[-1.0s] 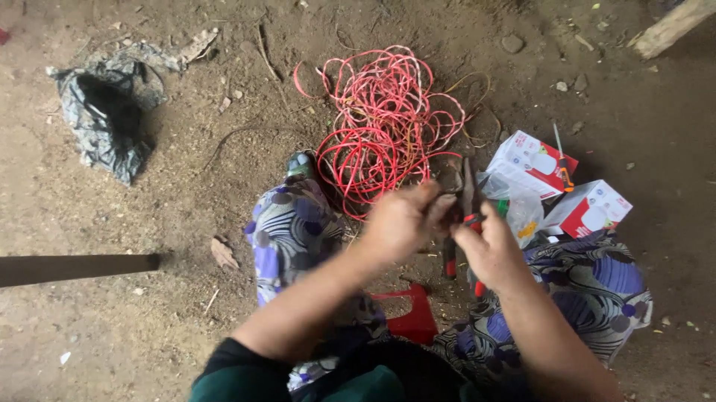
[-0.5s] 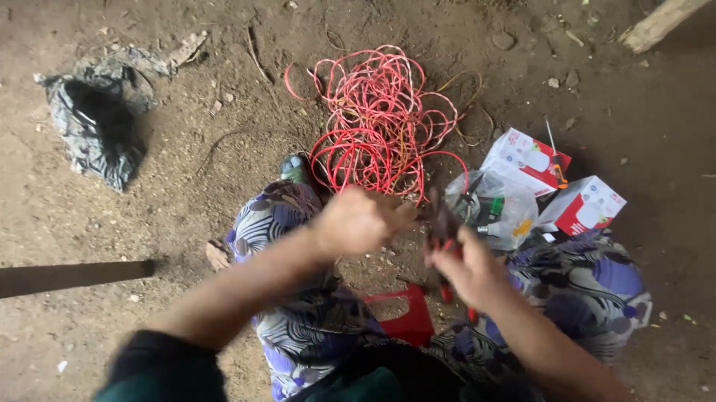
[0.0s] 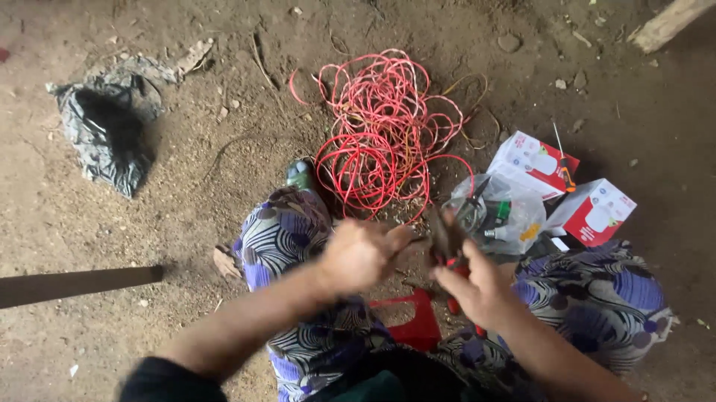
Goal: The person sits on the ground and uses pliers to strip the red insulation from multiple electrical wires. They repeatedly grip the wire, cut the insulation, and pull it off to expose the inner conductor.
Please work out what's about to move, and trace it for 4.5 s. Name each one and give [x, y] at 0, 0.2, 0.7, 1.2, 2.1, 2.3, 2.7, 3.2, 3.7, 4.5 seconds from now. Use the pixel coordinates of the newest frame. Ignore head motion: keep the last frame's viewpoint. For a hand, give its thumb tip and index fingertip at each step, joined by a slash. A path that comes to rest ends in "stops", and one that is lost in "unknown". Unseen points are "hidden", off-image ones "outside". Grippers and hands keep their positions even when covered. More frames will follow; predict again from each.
red and black pliers: [450, 259] [449, 261] [448, 261] [448, 259] [482, 233] [460, 239] [434, 240] [432, 229] stops
red electrical wire: [412, 223] [416, 224] [421, 233] [409, 228] [399, 233] [400, 234] [401, 226] [400, 212] [402, 207] [405, 202]
left hand: [418, 241]/[403, 244] [414, 242]/[394, 242] [424, 252]/[413, 254] [402, 226]/[383, 226] [394, 216]/[388, 234] [395, 220]/[389, 234] [397, 228]/[388, 237] [398, 220]/[390, 220] [400, 216]/[391, 215] [402, 206]/[406, 224]
right hand: [437, 265]/[442, 219] [436, 275]/[446, 220] [433, 272]/[435, 221] [442, 275]/[440, 211] [470, 245]/[465, 224] [453, 260]/[447, 244] [426, 251]/[425, 238] [423, 243]/[428, 224] [434, 249]/[423, 221] [424, 238]/[416, 210]

